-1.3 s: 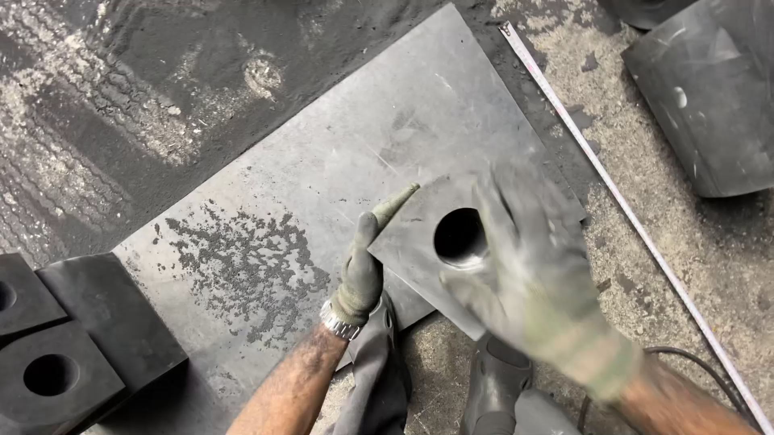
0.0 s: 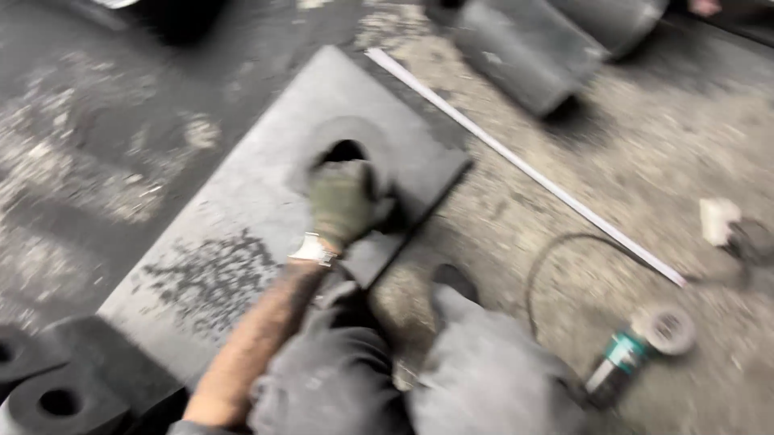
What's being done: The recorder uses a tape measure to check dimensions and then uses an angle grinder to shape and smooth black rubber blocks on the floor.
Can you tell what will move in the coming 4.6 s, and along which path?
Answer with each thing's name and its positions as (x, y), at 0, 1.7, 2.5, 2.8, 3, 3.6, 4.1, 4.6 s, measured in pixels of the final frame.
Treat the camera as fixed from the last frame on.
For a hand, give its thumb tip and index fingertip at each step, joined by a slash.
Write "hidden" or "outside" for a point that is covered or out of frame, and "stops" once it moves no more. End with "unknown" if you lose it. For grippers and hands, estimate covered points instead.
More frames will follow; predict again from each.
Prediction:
black D-shaped rubber block with a hole: (345, 175) (429, 220) stops
teal angle grinder with green disc: (631, 350) (770, 382) (633, 283) (626, 290) (627, 296) (539, 249) (539, 241) (534, 233)
left hand: (393, 199)/(368, 184) outside outside/(540, 367) outside/(530, 387) outside/(527, 366) (508, 328)/(514, 304) (490, 274)/(495, 278) (488, 268)/(502, 273)

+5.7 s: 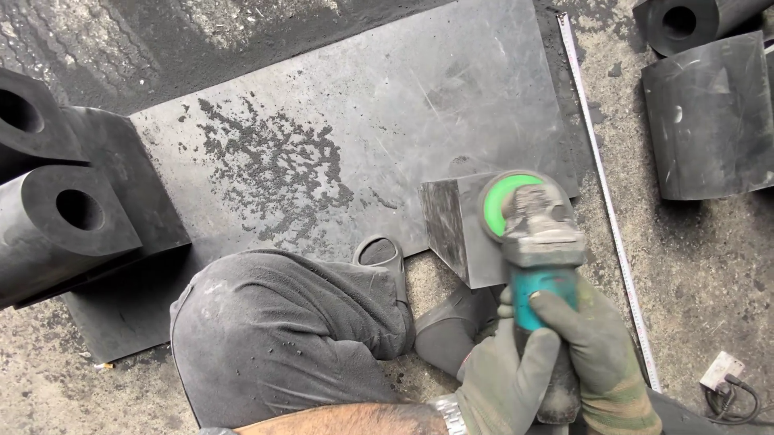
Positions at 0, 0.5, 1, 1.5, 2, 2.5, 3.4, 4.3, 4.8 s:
teal angle grinder with green disc: (542, 284) (535, 283) (548, 279) (561, 284) (560, 279) (568, 268) (549, 264) (566, 270) (561, 284)
left hand: (554, 332)/(527, 320) (547, 325)/(527, 312) (556, 324)/(532, 317) (560, 330)/(536, 322) (556, 322)/(534, 312) (559, 311)/(537, 311) (540, 309)/(524, 311) (557, 315)/(534, 306) (560, 330)/(535, 322)
right hand: (542, 292)/(525, 278) (534, 292)/(519, 280) (548, 286)/(531, 274) (556, 292)/(538, 280) (556, 285)/(533, 279) (566, 272)/(540, 267) (539, 264)/(521, 257) (567, 270)/(542, 265) (566, 287)/(537, 281)

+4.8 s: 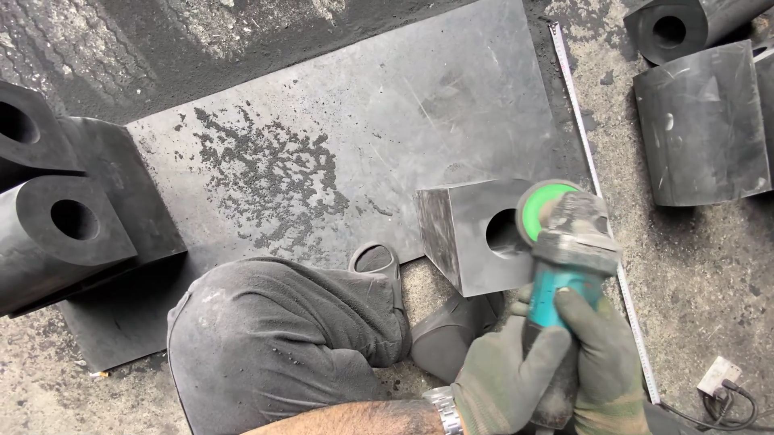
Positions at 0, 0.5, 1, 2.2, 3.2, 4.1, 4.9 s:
teal angle grinder with green disc: (565, 288) (555, 289) (555, 288) (565, 298) (529, 292) (530, 271) (544, 287)
left hand: (563, 335)/(538, 325) (558, 332)/(535, 322) (559, 360)/(548, 335) (555, 347)/(533, 331) (538, 336)/(525, 325) (522, 319)/(514, 323) (538, 332)/(522, 318)
right hand: (570, 291)/(540, 284) (560, 290)/(534, 285) (560, 296)/(533, 288) (559, 303)/(537, 294) (531, 297)/(515, 286) (530, 272)/(507, 267) (546, 289)/(523, 278)

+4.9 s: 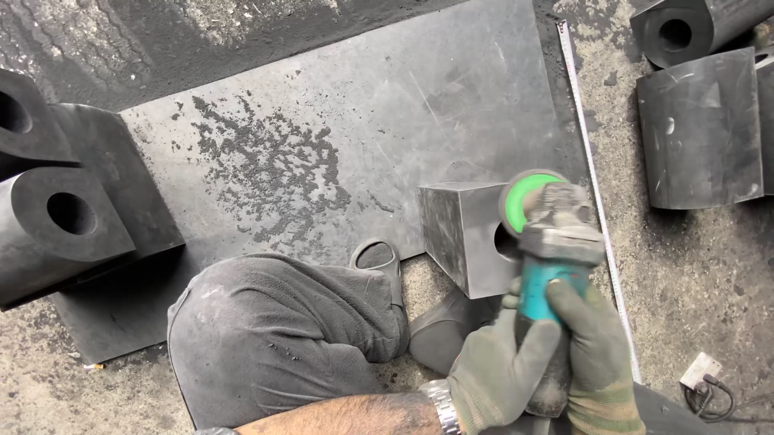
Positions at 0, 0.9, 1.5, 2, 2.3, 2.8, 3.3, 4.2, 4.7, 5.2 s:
teal angle grinder with green disc: (554, 280) (564, 288) (587, 281) (541, 287) (564, 283) (554, 295) (529, 302) (534, 306) (540, 297) (564, 284)
left hand: (548, 324)/(529, 310) (556, 331)/(535, 321) (574, 333)/(542, 334) (546, 334)/(523, 323) (553, 331)/(527, 324) (555, 346)/(528, 333) (546, 353)/(523, 327) (551, 369)/(532, 337) (551, 344)/(527, 333) (554, 327)/(535, 328)
right hand: (556, 282)/(532, 271) (567, 290)/(537, 286) (584, 289)/(557, 282) (541, 293)/(521, 282) (558, 289)/(534, 284) (552, 302)/(535, 292) (532, 312)/(517, 298) (537, 318)/(524, 308) (539, 307)/(522, 301) (560, 287)/(537, 282)

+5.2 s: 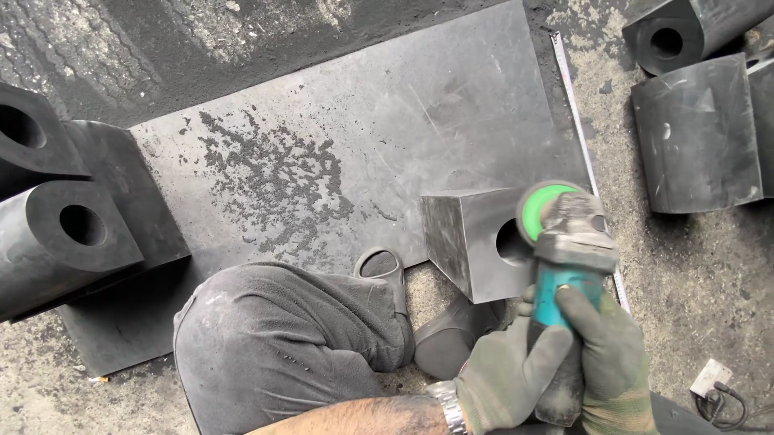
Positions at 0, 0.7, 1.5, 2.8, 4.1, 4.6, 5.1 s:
teal angle grinder with green disc: (567, 288) (529, 296) (529, 290) (691, 322) (565, 338) (567, 315) (562, 310)
left hand: (556, 330)/(540, 333) (539, 341)/(525, 330) (540, 337)/(527, 325) (533, 246)/(512, 183) (546, 406)/(554, 392) (548, 378)/(552, 366) (544, 378)/(553, 360)
right hand: (563, 291)/(540, 287) (529, 303)/(518, 294) (530, 292)/(514, 286) (720, 328)/(660, 291) (578, 325)/(549, 320) (576, 297)/(547, 298) (564, 295)/(545, 294)

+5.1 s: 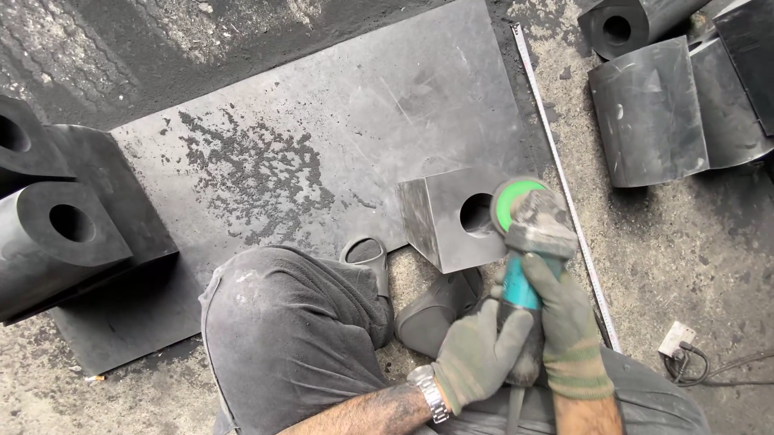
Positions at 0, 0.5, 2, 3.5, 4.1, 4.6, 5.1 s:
teal angle grinder with green disc: (532, 273) (509, 268) (508, 258) (500, 250) (494, 263) (491, 255) (503, 252)
left hand: (522, 339)/(528, 321) (519, 335)/(511, 318) (504, 309)/(492, 306) (507, 306)/(491, 304) (498, 314)/(485, 306) (496, 310)/(485, 303) (499, 299)/(487, 300)
right hand: (532, 258)/(515, 260) (506, 259)/(495, 262) (500, 243)/(490, 246) (497, 237)/(487, 241) (489, 255)/(478, 259) (487, 248)/(477, 253) (500, 242)/(488, 241)

